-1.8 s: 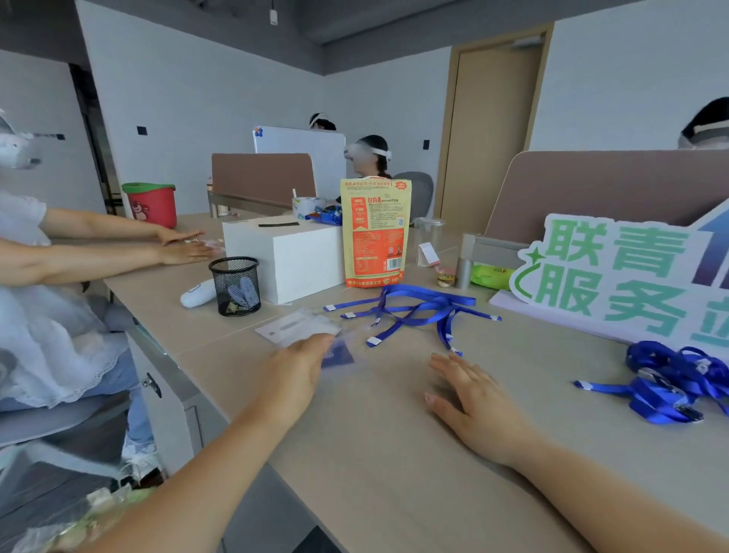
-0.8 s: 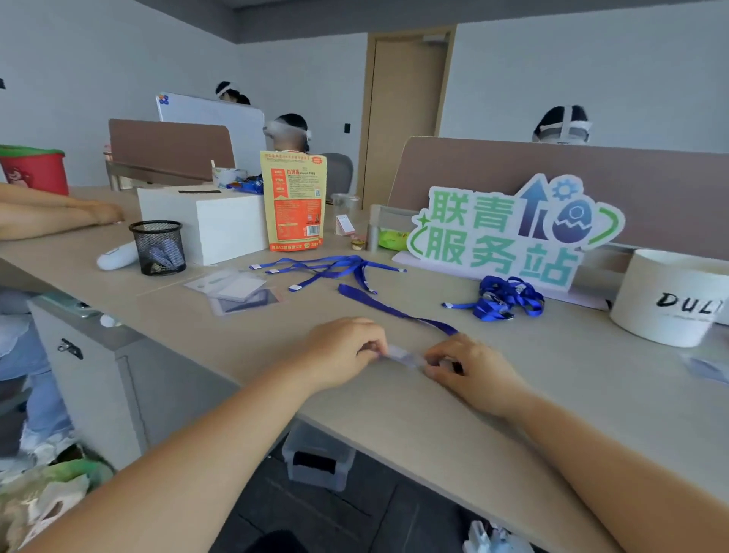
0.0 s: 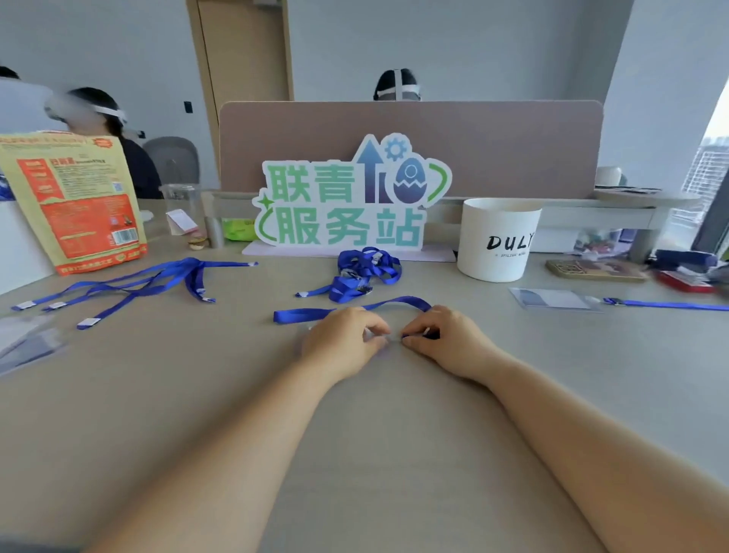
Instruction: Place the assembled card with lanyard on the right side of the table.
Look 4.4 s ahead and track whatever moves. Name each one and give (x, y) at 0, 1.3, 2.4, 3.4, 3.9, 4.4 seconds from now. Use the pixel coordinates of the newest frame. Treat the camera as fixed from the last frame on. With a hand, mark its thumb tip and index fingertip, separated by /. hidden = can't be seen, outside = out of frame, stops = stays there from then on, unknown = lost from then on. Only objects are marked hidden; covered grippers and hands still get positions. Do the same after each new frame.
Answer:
clear card holder with white card: (367, 336) (314, 340) (381, 308) (360, 287) (388, 341) (389, 338)
blue lanyard: (359, 308) (361, 309) (345, 308) (384, 319) (431, 277) (450, 282)
left hand: (386, 337)/(390, 330) (382, 324)/(382, 329) (379, 312)/(389, 295) (351, 288)/(359, 278) (410, 338)/(388, 286) (411, 317)/(400, 316)
right hand: (405, 339)/(401, 337) (405, 337)/(402, 338) (414, 313)/(410, 303) (441, 324)/(444, 310) (470, 278)/(468, 296) (490, 271)/(475, 265)

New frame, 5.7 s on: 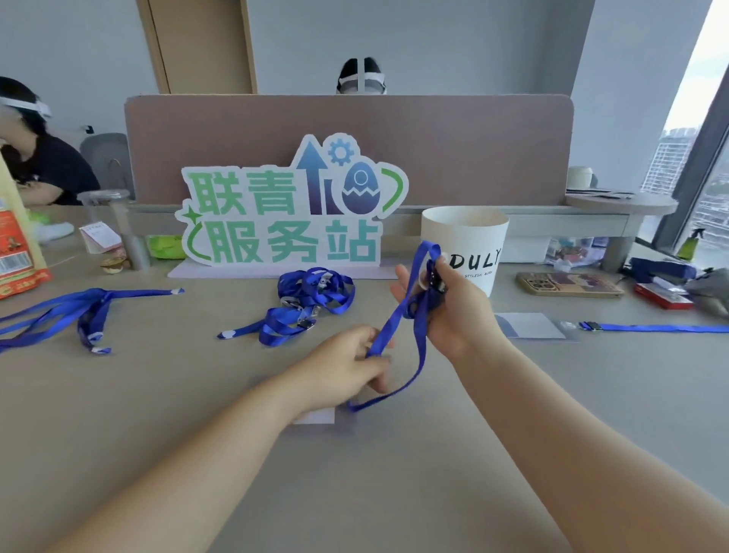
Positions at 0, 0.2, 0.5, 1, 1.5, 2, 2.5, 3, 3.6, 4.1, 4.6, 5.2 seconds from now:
clear card holder with white card: (317, 415) (317, 415) (317, 415) (309, 419) (398, 343) (394, 344) (282, 386) (263, 388) (264, 388) (264, 388) (264, 388) (262, 370)
blue lanyard: (415, 314) (426, 299) (398, 325) (410, 267) (440, 190) hidden hidden hidden hidden hidden hidden hidden
blue lanyard with white tag: (285, 324) (285, 324) (285, 324) (285, 324) (285, 324) (285, 324) (289, 323) (309, 328) (337, 318) (368, 347) (324, 349) (358, 339)
left hand: (389, 354)/(397, 346) (372, 313)/(380, 314) (360, 287)/(366, 278) (353, 398)/(351, 392) (410, 323)/(406, 328) (399, 329)/(400, 330) (285, 391)/(288, 376) (271, 390)/(277, 374) (326, 324)/(332, 311) (302, 310)/(311, 303) (285, 339)/(304, 329) (283, 376)/(259, 341)
right hand: (435, 259)/(423, 265) (450, 260)/(455, 261) (384, 299)/(403, 298) (412, 279)/(415, 286) (453, 199)/(456, 195) (437, 201)/(462, 199) (315, 324)/(305, 315) (327, 345)/(325, 351) (363, 314)/(359, 325) (430, 292)/(421, 293) (344, 354)/(348, 351) (392, 343)/(366, 341)

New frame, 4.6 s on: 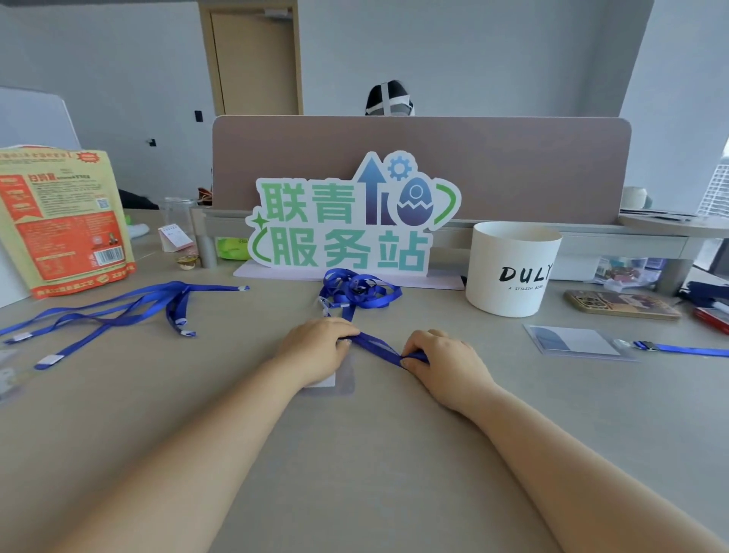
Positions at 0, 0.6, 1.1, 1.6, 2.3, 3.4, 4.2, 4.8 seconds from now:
clear card holder with white card: (327, 380) (326, 361) (376, 398) (378, 405) (374, 401) (369, 378) (352, 368) (388, 361)
blue lanyard with white tag: (379, 348) (418, 338) (415, 335) (423, 339) (421, 349) (426, 352) (430, 357) (421, 350)
left hand: (344, 336)/(360, 329) (346, 367)/(322, 335) (388, 402)/(379, 374) (394, 417)/(393, 365) (400, 423)/(381, 356) (403, 418)/(375, 331) (397, 388)/(411, 350) (399, 354)/(404, 340)
right hand: (401, 352)/(404, 350) (451, 344)/(427, 341) (428, 360)/(427, 329) (425, 342)/(433, 352) (426, 358)/(431, 363) (413, 357)/(419, 357) (411, 342)/(415, 359) (408, 357)/(401, 353)

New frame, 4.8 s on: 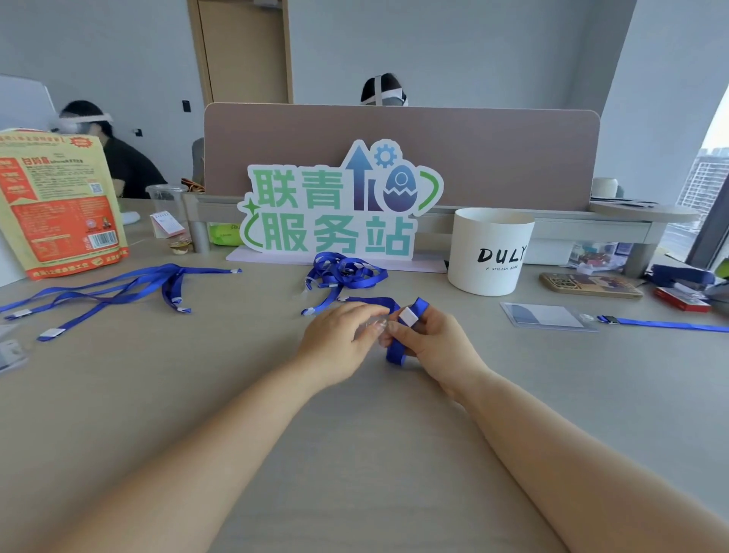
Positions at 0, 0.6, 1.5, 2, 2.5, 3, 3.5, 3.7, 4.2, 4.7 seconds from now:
clear card holder with white card: (371, 330) (361, 355) (346, 349) (329, 352) (311, 356) (293, 360) (317, 352) (317, 355) (329, 356) (329, 356)
blue lanyard with white tag: (401, 319) (399, 324) (377, 331) (381, 333) (383, 333) (392, 337) (422, 351) (447, 356) (513, 373) (544, 370)
left hand: (381, 322)/(387, 312) (370, 338)/(380, 332) (365, 348)/(363, 349) (362, 361)/(376, 349) (364, 364)/(375, 365) (382, 364)/(383, 342) (436, 388)/(400, 360) (449, 400)/(425, 357) (505, 423)/(467, 365) (522, 409)/(477, 376)
right hand: (389, 325)/(383, 322) (382, 341)/(379, 338) (374, 349)/(367, 348) (389, 355)/(377, 353) (392, 352)/(377, 353) (398, 353)/(394, 344) (448, 346)/(448, 346) (478, 353)/(476, 358) (610, 381)/(590, 377) (672, 377)/(680, 376)

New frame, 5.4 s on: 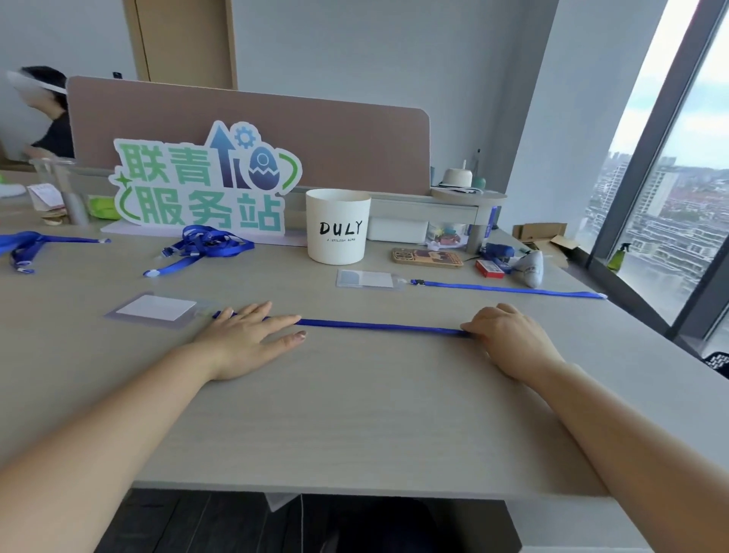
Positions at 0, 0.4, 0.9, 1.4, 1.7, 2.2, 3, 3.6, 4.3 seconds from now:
clear card holder with white card: (156, 309) (156, 309) (156, 309) (156, 309) (267, 321) (325, 321) (352, 302) (355, 299) (377, 298)
blue lanyard with white tag: (376, 327) (386, 331) (368, 330) (433, 327) (473, 329) (530, 327) (519, 308) stops
left hand: (303, 335)/(303, 314) (304, 344)/(305, 314) (295, 343)/(299, 318) (386, 346)/(380, 317) (416, 338)/(403, 311) (404, 333)/(387, 327) (414, 317)/(396, 296) (415, 316)/(394, 292) (401, 304)/(386, 280)
right hand: (478, 327)/(455, 318) (482, 347)/(471, 323) (433, 350)/(440, 321) (515, 341)/(523, 322) (480, 339)/(481, 315) (507, 341)/(515, 312) (518, 314)/(515, 298) (516, 311)/(515, 295) (525, 301)/(526, 285)

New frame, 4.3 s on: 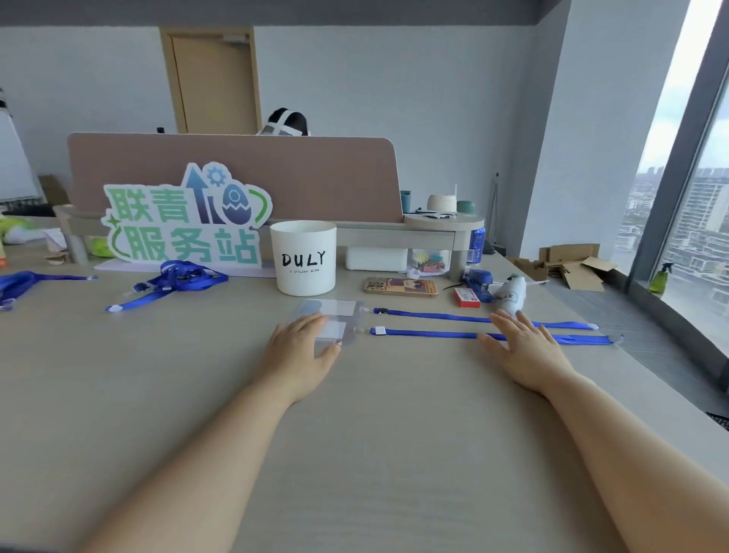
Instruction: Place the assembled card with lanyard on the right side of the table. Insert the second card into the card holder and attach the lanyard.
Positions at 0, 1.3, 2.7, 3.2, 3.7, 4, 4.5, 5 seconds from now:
clear card holder with white card: (327, 331) hidden outside stops
left hand: (337, 338)/(327, 312) outside outside outside outside outside outside outside
right hand: (480, 332)/(489, 313) outside outside outside outside outside (10, 338)/(19, 330) (8, 338)/(3, 338)

